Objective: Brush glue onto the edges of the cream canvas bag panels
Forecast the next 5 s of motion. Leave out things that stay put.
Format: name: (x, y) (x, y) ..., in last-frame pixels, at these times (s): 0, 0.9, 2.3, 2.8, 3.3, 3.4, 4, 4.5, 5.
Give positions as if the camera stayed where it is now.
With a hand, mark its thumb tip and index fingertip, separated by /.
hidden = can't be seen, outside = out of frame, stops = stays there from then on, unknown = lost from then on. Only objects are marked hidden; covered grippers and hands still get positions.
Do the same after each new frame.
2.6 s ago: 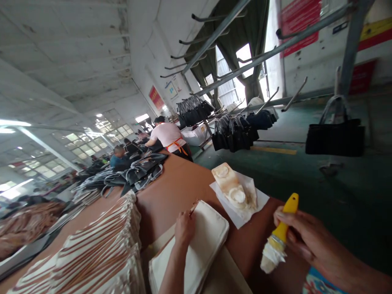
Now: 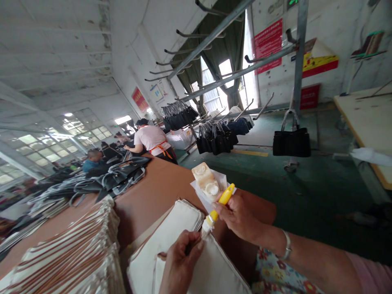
yellow-handled glue brush: (217, 210) (221, 223) (224, 179) (216, 191) (225, 196) (225, 192) (207, 220) (215, 212) (228, 203)
cream canvas pouch panel with brown trim: (208, 271) (216, 293) hidden (190, 251) (191, 262) (192, 265) (212, 277) (216, 274) (215, 284)
left hand: (204, 241)/(203, 245) (215, 264)/(210, 277) unknown
right hand: (214, 204)/(218, 210) (216, 209)/(221, 215) (220, 180)/(220, 182) (216, 194)/(213, 195) (220, 196)/(219, 197) (221, 193)/(220, 195) (205, 212)/(206, 218) (211, 212)/(212, 217) (223, 199)/(224, 206)

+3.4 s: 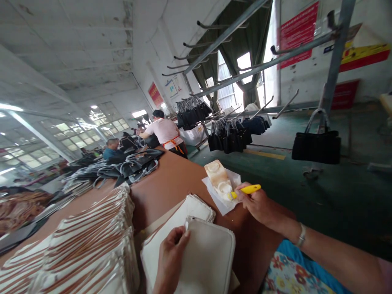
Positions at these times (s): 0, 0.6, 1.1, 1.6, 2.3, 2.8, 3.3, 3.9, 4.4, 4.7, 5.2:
yellow-handled glue brush: (243, 192) (227, 219) (236, 212) (249, 205) (256, 238) (247, 230) (264, 218) (253, 217) (249, 206) (260, 201) (259, 203)
cream canvas pouch panel with brown trim: (203, 260) outside (246, 289) outside outside outside hidden outside hidden hidden hidden
cream canvas pouch panel with brown trim: (173, 226) (173, 226) (173, 226) (173, 226) (173, 226) (173, 226) (173, 226) (173, 226) (173, 226) (188, 203) (210, 195)
left hand: (190, 230)/(190, 236) (208, 254)/(204, 259) (214, 258)/(209, 262) (215, 271)/(215, 270) outside/(235, 288) (226, 291)/(225, 278) outside outside (177, 211)/(176, 211) (184, 205)/(181, 208) (189, 205)/(189, 213)
right hand: (238, 192)/(236, 194) (225, 210)/(226, 216) (232, 211)/(232, 216) (245, 199)/(245, 206) (244, 228)/(248, 235) (241, 226)/(245, 233) (259, 203)/(261, 214) (249, 205)/(260, 223) (248, 193)/(249, 204) (259, 189)/(262, 203) (259, 190)/(260, 201)

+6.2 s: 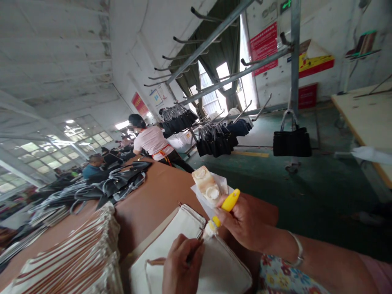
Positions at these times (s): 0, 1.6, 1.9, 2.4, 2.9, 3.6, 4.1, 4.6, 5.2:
yellow-handled glue brush: (220, 215) (222, 251) (223, 254) (225, 258) (228, 257) (227, 277) (228, 279) (231, 268) (235, 277)
cream canvas pouch panel with brown trim: (211, 268) outside outside outside outside outside outside outside outside
left hand: (203, 244)/(204, 252) outside outside outside/(179, 279) (183, 287)/(191, 292) (182, 284)/outside (175, 287)/outside (192, 292)/outside outside/(206, 281)
right hand: (218, 206)/(222, 215) (222, 264)/(213, 250) (221, 263)/(214, 251) (223, 267)/(216, 260) (225, 265)/(219, 257) (226, 276)/(220, 281) (227, 280)/(220, 285) (230, 273)/(223, 273) (239, 284)/(230, 287)

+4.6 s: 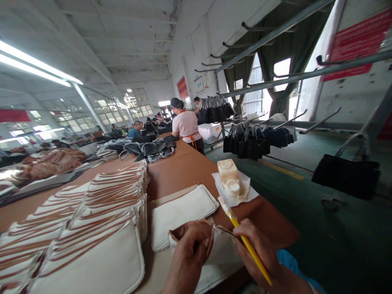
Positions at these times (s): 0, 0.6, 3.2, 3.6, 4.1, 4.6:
yellow-handled glue brush: (243, 238) (246, 243) (251, 255) (244, 259) (247, 241) (245, 225)
left hand: (208, 235)/(206, 246) (221, 250)/(219, 235) unknown
right hand: (239, 241)/(236, 236) (247, 250)/(242, 246) (259, 271)/(244, 257) (249, 270)/(236, 265) (247, 249)/(240, 241) (239, 229)/(237, 221)

